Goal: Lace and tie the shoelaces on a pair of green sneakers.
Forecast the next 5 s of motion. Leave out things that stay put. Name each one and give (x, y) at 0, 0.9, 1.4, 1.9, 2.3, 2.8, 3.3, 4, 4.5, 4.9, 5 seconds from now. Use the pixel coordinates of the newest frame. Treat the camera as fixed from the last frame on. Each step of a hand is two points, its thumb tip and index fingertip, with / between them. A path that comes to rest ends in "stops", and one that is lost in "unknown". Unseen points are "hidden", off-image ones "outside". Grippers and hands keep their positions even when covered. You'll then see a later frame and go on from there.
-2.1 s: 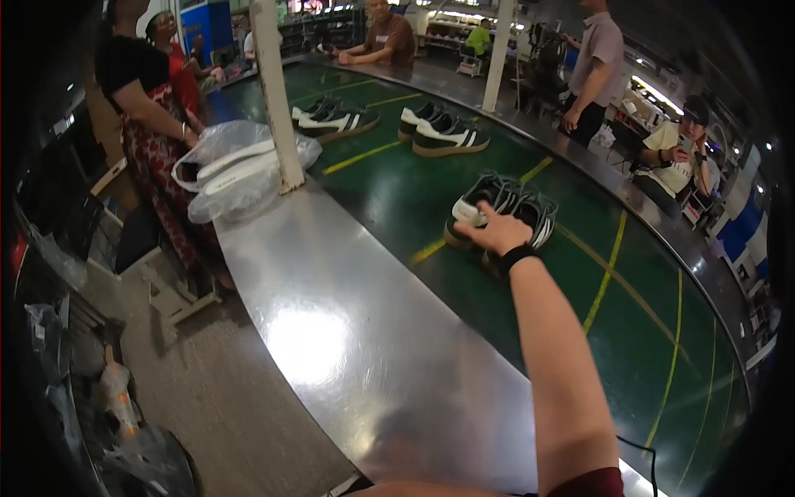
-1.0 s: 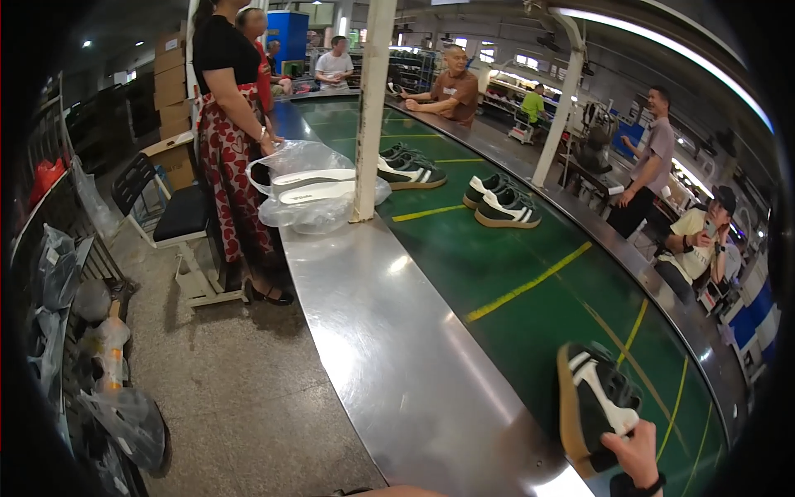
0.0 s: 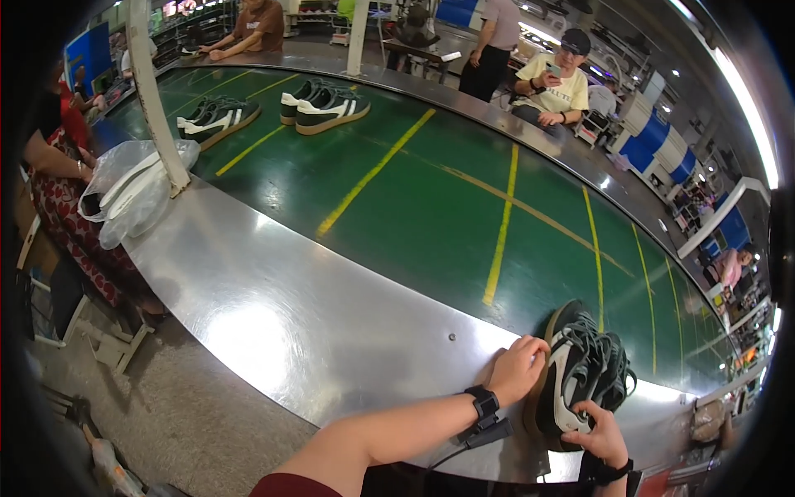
green sneaker with white stripes: (565, 373) (545, 368) (523, 397) (504, 370) (514, 379) outside outside outside outside outside outside
green sneaker with white stripes: (609, 379) (586, 392) (568, 414) (575, 423) (580, 422) (560, 434) stops
left hand: (542, 354)/(544, 349) (484, 380)/(491, 373) (438, 433)/(442, 418) (494, 376)/(488, 336) (496, 381)/(503, 346) outside/(400, 489) outside outside outside outside outside
right hand: (560, 439)/(575, 416) (536, 418)/(549, 384) (506, 450)/(523, 408) (535, 448)/(547, 447) (544, 446)/(559, 442) outside/(464, 495) outside outside outside outside outside

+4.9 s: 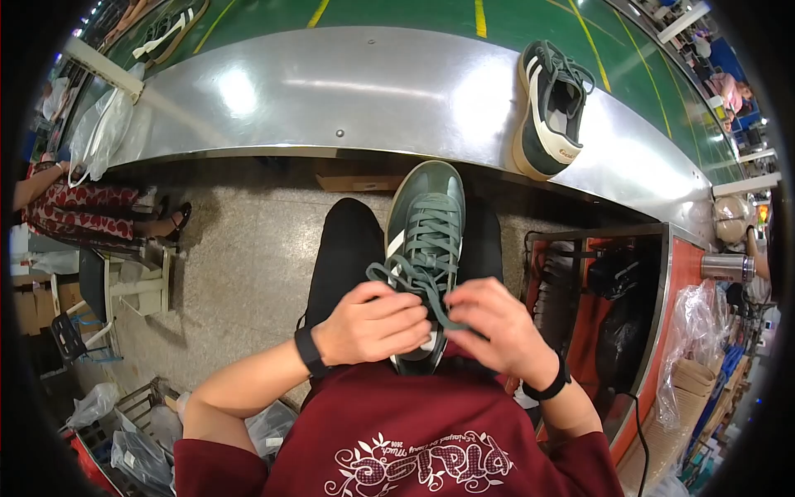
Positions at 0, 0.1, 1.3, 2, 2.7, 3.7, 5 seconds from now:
left hand: (418, 334)/(424, 321) (421, 312)/(416, 273) (441, 236)/(431, 229) (424, 223)/(421, 215) (421, 259)/(422, 228) (426, 269)/(423, 252) (369, 241)/(367, 230)
right hand: (454, 329)/(457, 316) (456, 342)/(460, 329) (457, 252)/(470, 232) (453, 273)/(456, 260) (450, 246)/(448, 237) (458, 254)/(453, 239) (449, 269)/(458, 250)

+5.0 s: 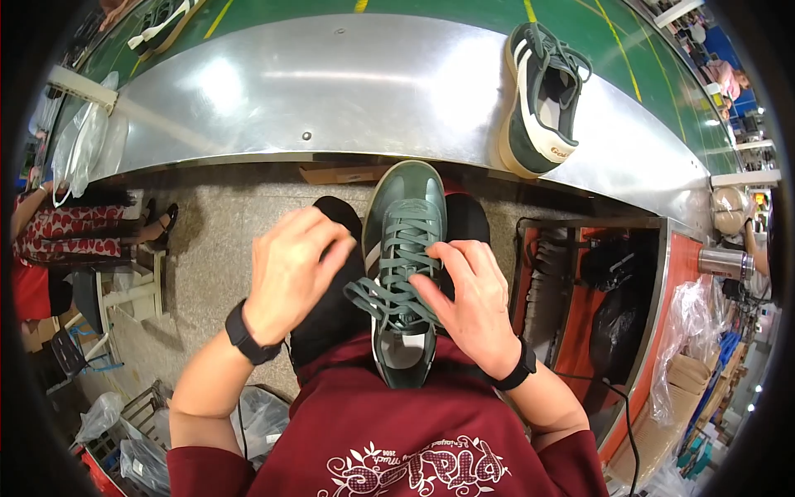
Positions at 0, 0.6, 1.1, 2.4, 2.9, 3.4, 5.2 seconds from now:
left hand: (342, 249)/(338, 238) (389, 336)/(395, 322) (399, 302)/(381, 253) (385, 293)/(377, 265) (393, 277)/(372, 298) (383, 318)/(359, 290) (366, 404)/(359, 396)
right hand: (429, 276)/(437, 257) (442, 265)/(451, 249) (429, 281)/(451, 283) (435, 298)/(439, 289) (445, 275)/(435, 291) (432, 291)/(449, 283) (463, 352)/(461, 361)

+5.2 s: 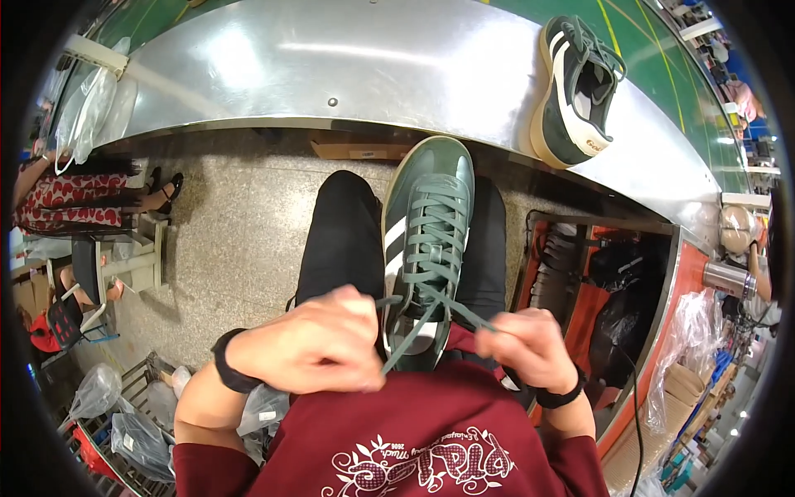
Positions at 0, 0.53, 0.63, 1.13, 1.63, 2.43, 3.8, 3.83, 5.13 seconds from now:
green sneaker with white stripes: (427, 248) (434, 246) (433, 245) (432, 250) (438, 234) (428, 252) (421, 265) (424, 263) (434, 232)
left hand: (384, 391)/(374, 381) (433, 332)/(429, 306) (444, 328)/(436, 306) (387, 401)/(394, 371) (400, 291)/(394, 285) (494, 334)/(506, 302) (457, 355)/(413, 361) (443, 334)/(404, 338) (415, 305)/(374, 205)
right hand: (486, 340)/(481, 350) (508, 306)/(500, 289) (506, 311)/(498, 297) (444, 331)/(445, 291) (423, 313)/(434, 297) (687, 388)/(652, 398) (504, 435)/(502, 424) (503, 405)/(502, 401) (451, 307)/(481, 240)

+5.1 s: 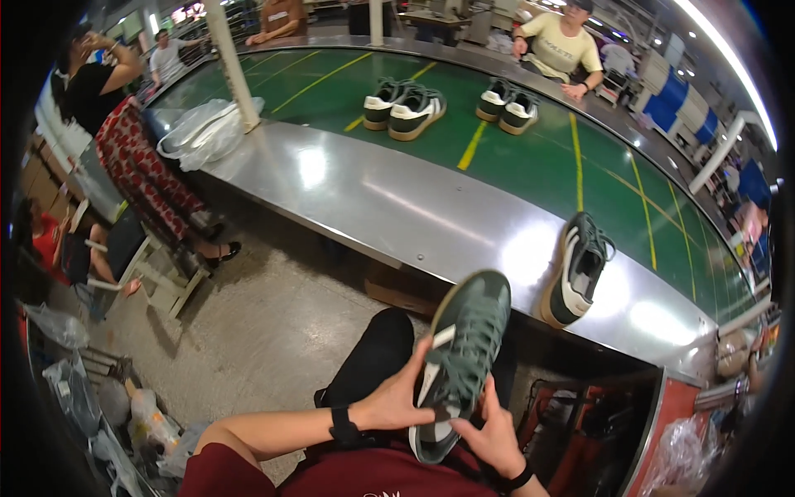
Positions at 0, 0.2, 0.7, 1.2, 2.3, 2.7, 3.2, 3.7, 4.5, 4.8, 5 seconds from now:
green sneaker with white stripes: (461, 360) (463, 306) (470, 238) stops
green sneaker with white stripes: (576, 268) (576, 268) (575, 273) (581, 279) (574, 275) (568, 283) (463, 369) (459, 378) stops
pair of green sneakers: (404, 108) (404, 108) (404, 108) (416, 111) (376, 172) stops
left hand: (434, 409)/(423, 334) (438, 327)/(419, 271) (442, 205)/(435, 179) (411, 142)/(413, 117) (376, 229)/(368, 198) (443, 294)/(446, 254) (424, 409)/(429, 355) (433, 418)/(432, 365) (446, 414)/(458, 400) (446, 416)/(468, 389) (463, 391)/(463, 326)
right hand: (460, 418)/(491, 373) (554, 348)/(570, 326) (584, 286)/(589, 266) (591, 307)/(590, 291) (586, 286)/(597, 263) (584, 297)/(590, 276) (463, 414)/(491, 372) (454, 421)/(485, 379) (452, 429)/(486, 383) (484, 412)/(489, 383) (491, 382)/(499, 358)

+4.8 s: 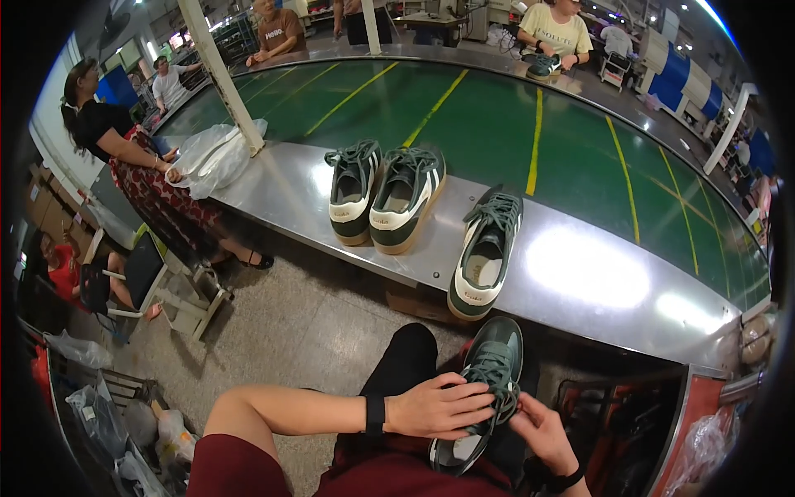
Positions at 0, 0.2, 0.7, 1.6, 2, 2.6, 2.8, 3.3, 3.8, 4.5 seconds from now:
left hand: (469, 431)/(490, 404) (485, 406)/(484, 341) (479, 400)/(490, 359) (427, 412)/(439, 400) (476, 376)/(479, 363) (472, 386)/(474, 372) (482, 385)/(479, 383) (474, 387)/(474, 381) (480, 396)/(475, 392) (473, 401)/(469, 381)
right hand: (507, 424)/(513, 395) (514, 394)/(522, 369) (489, 402)/(500, 380) (513, 415)/(512, 405) (499, 383)/(500, 370) (499, 389)/(503, 373) (501, 397)/(502, 386) (505, 388)/(510, 383) (494, 400)/(510, 399) (507, 401)/(511, 406)

